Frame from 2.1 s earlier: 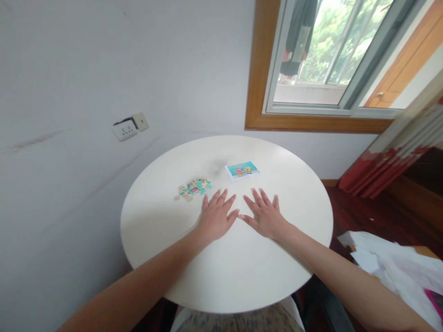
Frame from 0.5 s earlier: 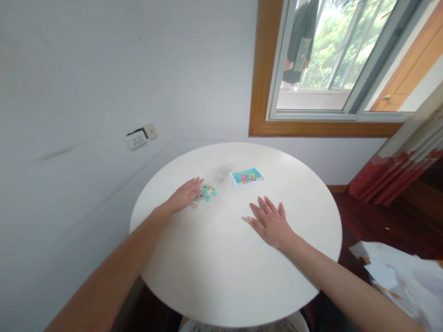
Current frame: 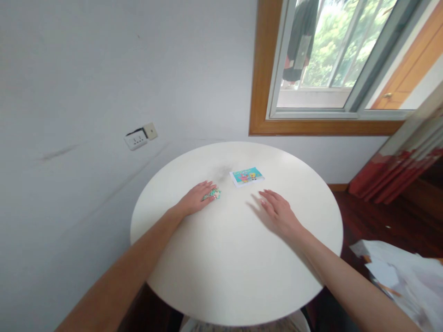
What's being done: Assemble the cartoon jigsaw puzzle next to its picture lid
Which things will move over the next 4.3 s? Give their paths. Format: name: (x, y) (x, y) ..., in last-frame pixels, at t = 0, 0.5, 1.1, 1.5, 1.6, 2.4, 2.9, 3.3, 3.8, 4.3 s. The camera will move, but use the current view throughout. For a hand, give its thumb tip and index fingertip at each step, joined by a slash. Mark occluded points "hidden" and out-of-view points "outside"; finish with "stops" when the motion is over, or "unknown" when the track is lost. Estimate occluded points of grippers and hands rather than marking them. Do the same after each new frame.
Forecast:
pile of jigsaw pieces: (210, 196) (244, 213) (250, 216) (246, 215) stops
pale green jigsaw piece: hidden hidden hidden hidden hidden hidden (243, 214) (246, 208) (250, 197) (266, 188)
left hand: (214, 197)/(216, 188) (250, 215)/(250, 202) (249, 203)/(254, 196) (238, 192)/(240, 192) (236, 192)/(238, 192) (238, 201)/(239, 198) (238, 200)/(239, 198) (238, 200)/(240, 199) (244, 207)/(243, 207) (242, 205)/(242, 206)
right hand: (263, 201)/(259, 193) (265, 200)/(259, 194) (270, 194)/(264, 194) (261, 197)/(254, 195) (262, 199)/(257, 198) (245, 216)/(244, 211) (244, 218)/(243, 213) (245, 211)/(246, 211) (249, 198)/(249, 202) (265, 188)/(266, 191)

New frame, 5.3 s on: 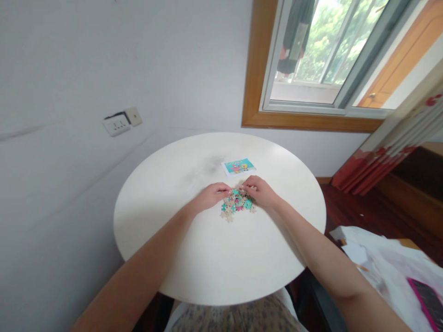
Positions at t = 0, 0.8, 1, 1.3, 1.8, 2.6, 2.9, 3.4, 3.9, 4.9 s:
teal jigsaw piece: (242, 187) (257, 177) (264, 179) (265, 181) stops
right hand: (242, 186)/(241, 190) (257, 175)/(258, 179) (265, 176)/(267, 180) (265, 179)/(269, 181) (253, 184)/(249, 185) (243, 190)/(239, 192) (239, 187)/(238, 194) (241, 185)/(245, 194) (243, 192)/(247, 195) (242, 188)/(240, 191)

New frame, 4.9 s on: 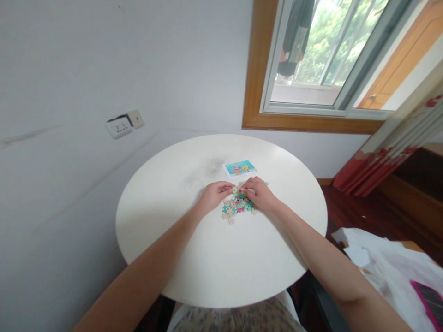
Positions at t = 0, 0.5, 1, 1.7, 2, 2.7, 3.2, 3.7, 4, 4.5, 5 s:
yellowish jigsaw piece: (242, 189) (238, 189) (269, 180) (271, 185) stops
light green jigsaw piece: hidden hidden hidden hidden hidden (234, 188) (261, 175) (270, 176) stops
left hand: (233, 191)/(234, 188) (240, 196)/(237, 189) (230, 187)/(231, 185) (226, 187)/(230, 186) (227, 192)/(231, 188) (227, 193)/(230, 187) (228, 189)/(231, 187) (227, 189)/(231, 185) (225, 190)/(229, 188) (222, 204)/(226, 198) (222, 204)/(225, 199)
right hand: (243, 190)/(241, 192) (238, 191)/(241, 195) (266, 179)/(269, 183) (258, 182)/(256, 184) (238, 188)/(237, 187) (232, 192)/(235, 191) (264, 173)/(263, 175) (272, 176)/(270, 177) (271, 176)/(269, 177) (235, 199)/(231, 196) (235, 213)/(228, 210)

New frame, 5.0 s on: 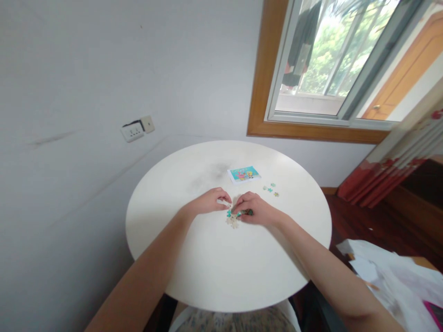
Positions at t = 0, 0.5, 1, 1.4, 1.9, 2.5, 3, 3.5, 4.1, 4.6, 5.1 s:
teal jigsaw piece: hidden hidden hidden hidden hidden hidden hidden hidden (244, 192) (265, 187) (265, 194)
right hand: (239, 217)/(233, 214) (240, 216)/(234, 214) (237, 227)/(233, 222) (239, 211)/(235, 215) (245, 203)/(243, 204) (252, 198)/(246, 199) (244, 207)/(240, 206) (227, 224)/(226, 217) (245, 190)/(244, 197) (266, 183)/(267, 186) (268, 187)/(268, 187)

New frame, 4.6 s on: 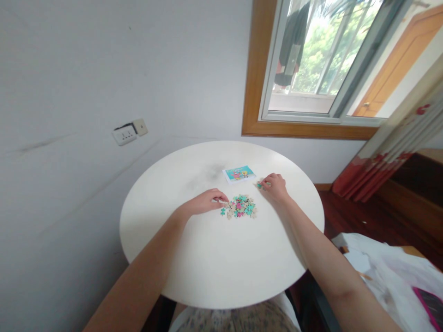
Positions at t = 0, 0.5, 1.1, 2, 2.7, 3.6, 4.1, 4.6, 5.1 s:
green jigsaw piece: hidden hidden hidden (248, 212) (247, 207) (262, 183) (260, 186) hidden hidden
right hand: (261, 182)/(263, 185) (264, 185)/(264, 186) (259, 204)/(254, 205) (250, 217)/(249, 213) (252, 215)/(249, 213) (264, 183)/(263, 184) (257, 186)/(257, 187) (260, 193)/(257, 190) (256, 192)/(252, 192)

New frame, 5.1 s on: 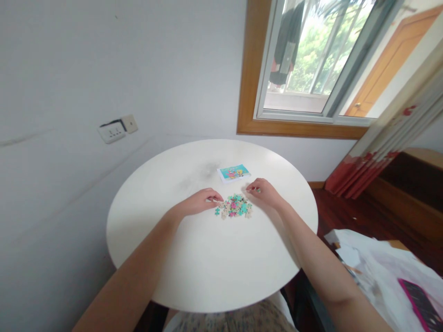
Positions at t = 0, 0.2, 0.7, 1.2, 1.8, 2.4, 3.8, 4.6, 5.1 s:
pinkish jigsaw piece: hidden hidden hidden hidden hidden hidden hidden (228, 207) (262, 186)
left hand: (220, 203)/(222, 202) (221, 204)/(223, 203) (219, 203)/(224, 199) (220, 208)/(223, 204) (218, 210)/(221, 206) (226, 212)/(225, 202) (222, 210)/(224, 208) (224, 208)/(223, 208) (224, 207)/(222, 207)
right hand: (251, 191)/(247, 191) (246, 195)/(242, 195) (248, 197)/(241, 197) (248, 199)/(241, 198) (246, 199)/(239, 198) (241, 209)/(234, 206) (236, 211)/(232, 208) (231, 211)/(231, 211) (260, 188)/(262, 193)

